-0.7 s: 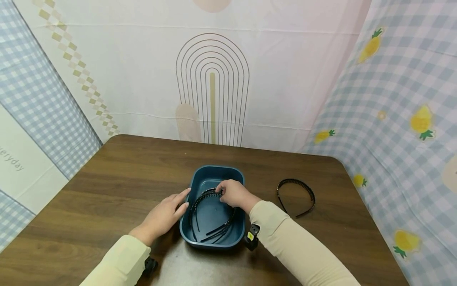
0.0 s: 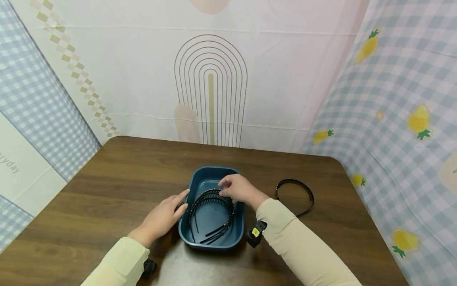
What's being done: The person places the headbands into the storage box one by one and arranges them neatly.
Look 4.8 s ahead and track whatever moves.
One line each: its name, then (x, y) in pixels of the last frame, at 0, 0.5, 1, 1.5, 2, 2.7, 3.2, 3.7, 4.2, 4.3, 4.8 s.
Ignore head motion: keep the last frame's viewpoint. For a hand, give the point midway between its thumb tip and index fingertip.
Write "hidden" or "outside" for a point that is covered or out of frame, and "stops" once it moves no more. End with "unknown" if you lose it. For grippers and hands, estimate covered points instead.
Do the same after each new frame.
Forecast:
right hand: (221, 190) (226, 183) (242, 177) (254, 176) (265, 176) (283, 178) (293, 179) (300, 180) (304, 184) stops

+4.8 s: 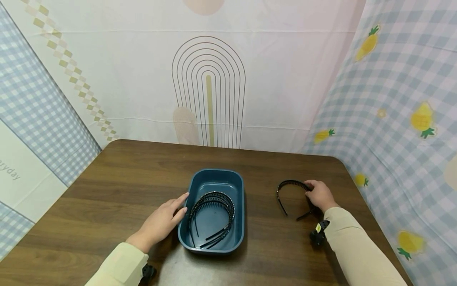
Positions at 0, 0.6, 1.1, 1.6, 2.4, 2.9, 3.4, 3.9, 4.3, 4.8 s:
black toothed headband: (296, 198) (296, 198) (297, 196) (293, 191) (276, 187) (263, 191) (248, 194) (237, 198) (229, 201) (220, 206)
right hand: (307, 188) (310, 189) (312, 188) (309, 184) (292, 180) (279, 181) (265, 183) (252, 184) (246, 186) (237, 189)

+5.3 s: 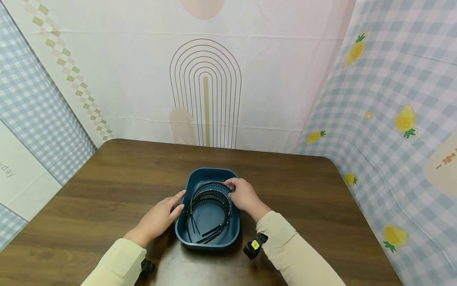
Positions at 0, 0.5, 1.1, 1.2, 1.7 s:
right hand: (228, 190) (223, 195) (222, 199) (221, 200) unknown

